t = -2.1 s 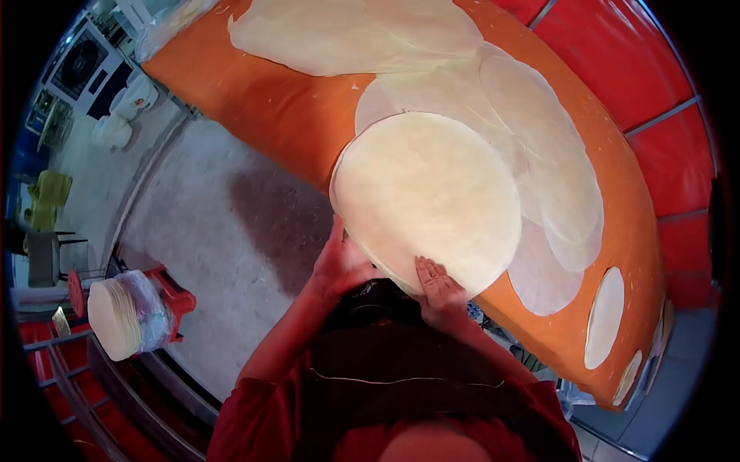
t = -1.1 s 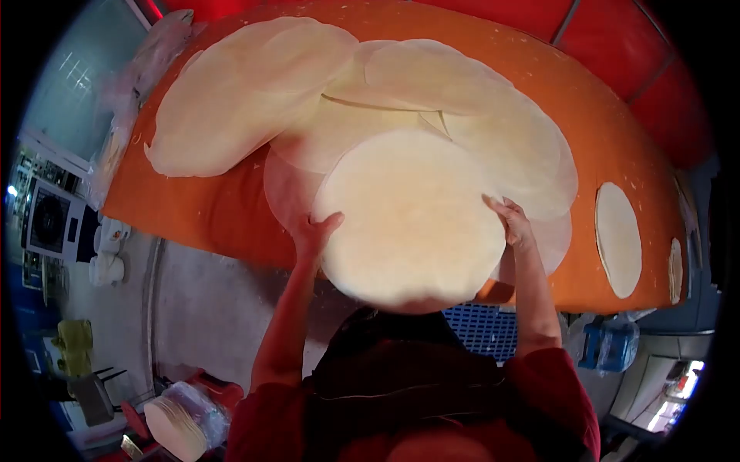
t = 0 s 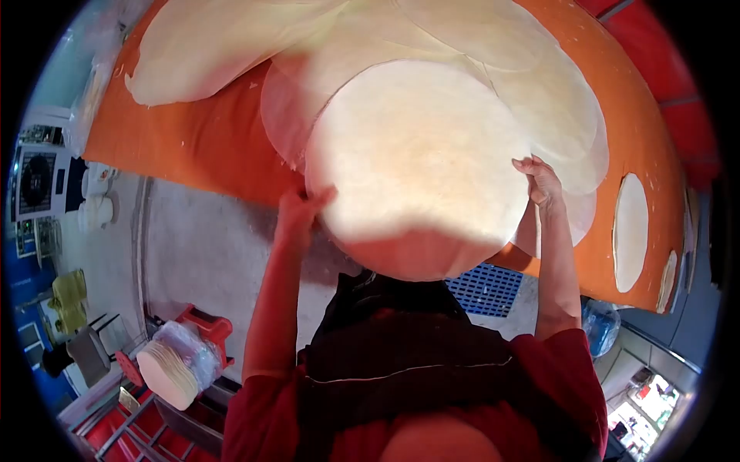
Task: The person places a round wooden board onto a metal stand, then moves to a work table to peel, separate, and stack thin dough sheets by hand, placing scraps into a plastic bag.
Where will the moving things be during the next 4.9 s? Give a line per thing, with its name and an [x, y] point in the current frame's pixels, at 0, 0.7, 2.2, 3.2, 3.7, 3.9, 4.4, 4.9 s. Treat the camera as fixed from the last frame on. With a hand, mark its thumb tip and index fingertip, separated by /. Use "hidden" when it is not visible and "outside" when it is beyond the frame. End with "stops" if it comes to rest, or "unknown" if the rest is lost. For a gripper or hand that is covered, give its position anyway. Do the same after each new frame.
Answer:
round stack of thin dough sheets: [416, 169] [405, 182] [658, 227] [628, 233] [634, 222] stops
round stack of thin dough sheets: hidden hidden hidden hidden hidden hidden [485, 8] [550, 78]
left hand: [332, 195]/[328, 189] [320, 232]/[310, 228] [645, 194]/[644, 180] [616, 218]/[620, 204] [558, 152]/[554, 139] [535, 140]/[536, 129] [524, 120]/[523, 115] [536, 107]/[531, 86]
right hand: [516, 164]/[524, 158] [516, 169]/[516, 144] [670, 242]/[671, 233] [640, 255]/[643, 251] [640, 190]/[637, 188] [578, 128]/[576, 121] [524, 37]/[519, 32] [557, 140]/[558, 117]

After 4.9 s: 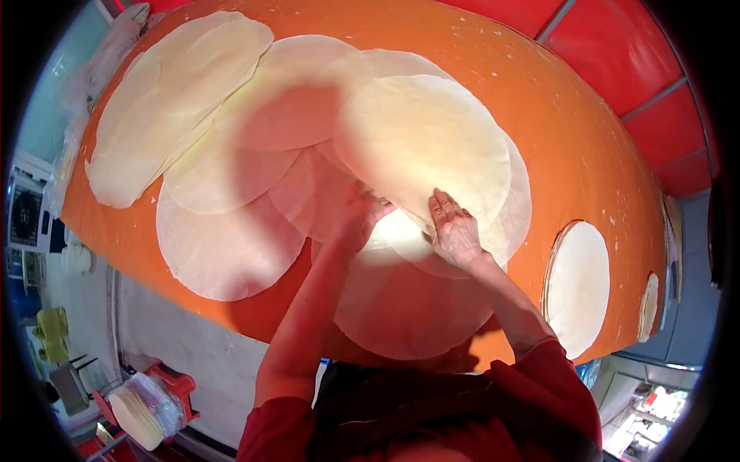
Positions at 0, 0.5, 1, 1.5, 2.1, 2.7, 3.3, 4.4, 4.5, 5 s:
round stack of thin dough sheets: [423, 150] [467, 126] [525, 78] [293, 68] [281, 77] [410, 78] [381, 94] [460, 187] [453, 175] [376, 101]
left hand: [383, 204]/[383, 176] [377, 210]/[374, 202] [306, 149]/[313, 147] [231, 145]/[235, 146] [226, 121]/[243, 121] [310, 133]/[310, 132] [323, 131]/[331, 118] [405, 248]/[409, 226] [368, 239]/[367, 222] [278, 202]/[291, 201]
right hand: [436, 227]/[435, 198] [502, 199]/[494, 171] [581, 62]/[576, 61] [296, 102]/[288, 92] [267, 123]/[261, 102] [389, 127]/[384, 123] [348, 141]/[354, 119] [423, 247]/[434, 223] [435, 232]/[438, 215] [380, 189]/[379, 188]

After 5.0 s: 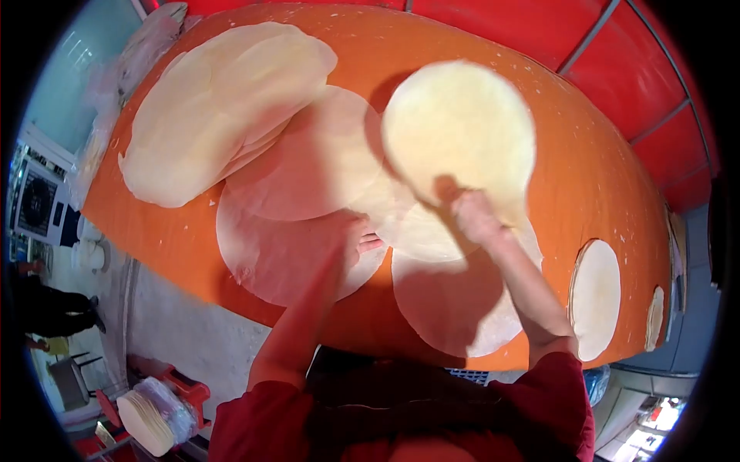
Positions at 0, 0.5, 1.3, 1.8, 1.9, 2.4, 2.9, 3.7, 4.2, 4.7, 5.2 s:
round stack of thin dough sheets: [459, 136] [428, 184] [486, 269] [483, 258] [508, 242] [347, 67] [304, 223] [279, 221] [275, 211] [416, 251] [413, 250]
left hand: [366, 215]/[374, 215] [374, 215]/[386, 211] [405, 290]/[429, 283] [322, 240]/[338, 234] [293, 214]/[309, 215] [294, 273]/[303, 270] [282, 287]/[279, 263] [221, 274]/[236, 259] [211, 264]/[243, 251] [355, 245]/[327, 233] [339, 267]/[343, 258]
right hand: [460, 209]/[457, 208] [402, 238]/[407, 217] [485, 329]/[476, 312] [498, 312]/[498, 298] [567, 254]/[552, 246] [425, 135]/[423, 133] [313, 292]/[300, 272] [296, 285]/[285, 274] [292, 268]/[282, 261] [515, 256]/[501, 244] [491, 262]/[495, 254]

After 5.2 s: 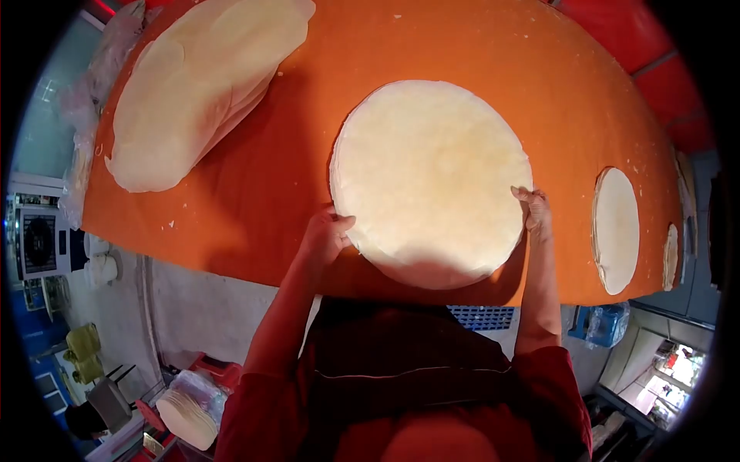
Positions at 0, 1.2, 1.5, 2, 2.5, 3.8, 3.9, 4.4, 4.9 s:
round stack of thin dough sheets: [431, 184] [406, 190] [407, 185] [405, 179] [394, 186] [470, 198] [532, 201] [605, 233] [606, 233]
left hand: [354, 211]/[357, 202] [305, 177]/[304, 180] [317, 199]/[309, 200] [318, 171]/[298, 162] [325, 226]/[313, 216] [448, 184]/[437, 160] [547, 187]/[537, 162] [609, 232]/[605, 218] [614, 224]/[607, 219]
right hand: [514, 190]/[517, 182] [496, 169]/[494, 166] [493, 169]/[490, 164] [490, 159]/[493, 149] [489, 141]/[484, 132] [538, 197]/[541, 180] [584, 197]/[589, 186] [636, 243]/[635, 240] [639, 243]/[640, 242]

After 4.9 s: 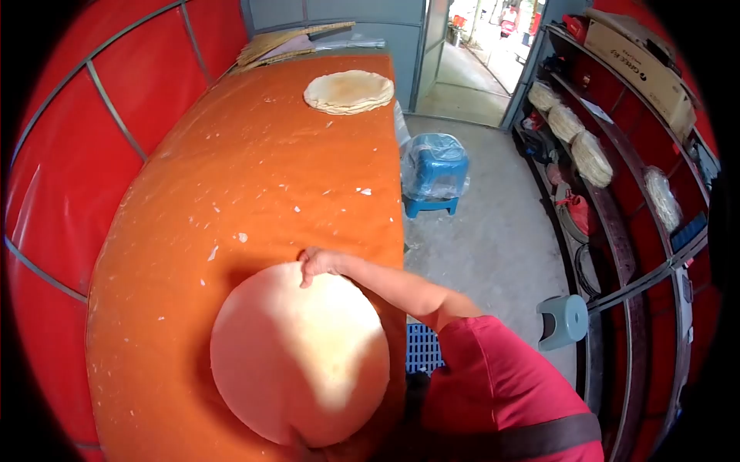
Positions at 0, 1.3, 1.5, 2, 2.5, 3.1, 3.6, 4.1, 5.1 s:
round stack of thin dough sheets: [299, 353] [288, 370] [287, 365] [271, 378] stops
left hand: [276, 414]/[274, 408] [248, 424]/[234, 405] [246, 429]/[240, 413] outside unknown
right hand: [302, 286]/[303, 272] [330, 297]/[322, 287] [330, 287]/[323, 285] [307, 323]/[302, 317] outside unknown

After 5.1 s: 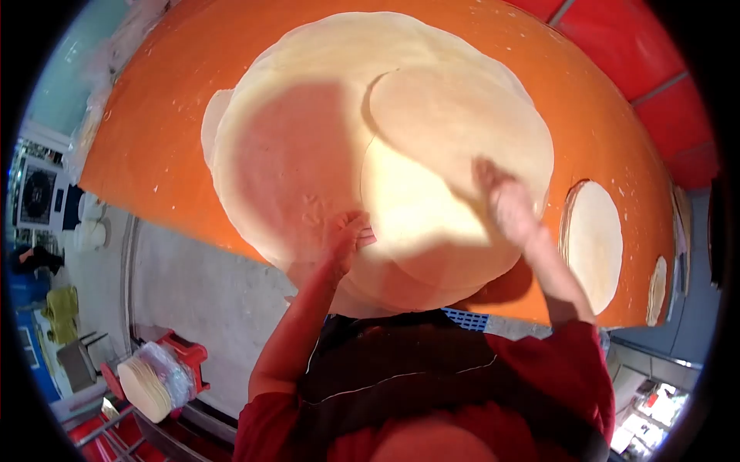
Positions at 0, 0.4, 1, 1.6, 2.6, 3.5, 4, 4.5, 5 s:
round stack of thin dough sheets: [457, 136] [446, 193] [400, 52] [270, 168] [335, 54] [465, 90] [462, 94] [436, 154] [392, 186]
left hand: [364, 215]/[368, 213] [365, 206]/[385, 210] [230, 197]/[219, 198] [204, 191]/[238, 176] [301, 91]/[306, 79] [402, 119]/[408, 109] [403, 116]/[410, 98] [313, 167]/[343, 181] [306, 217]/[303, 200]
right hand: [488, 191]/[482, 170] [419, 262]/[433, 239] [437, 45]/[433, 36] [274, 245]/[262, 212] [335, 94]/[328, 78] [456, 136]/[457, 124] [440, 131]/[447, 116] [452, 227]/[443, 201] [404, 238]/[414, 225]

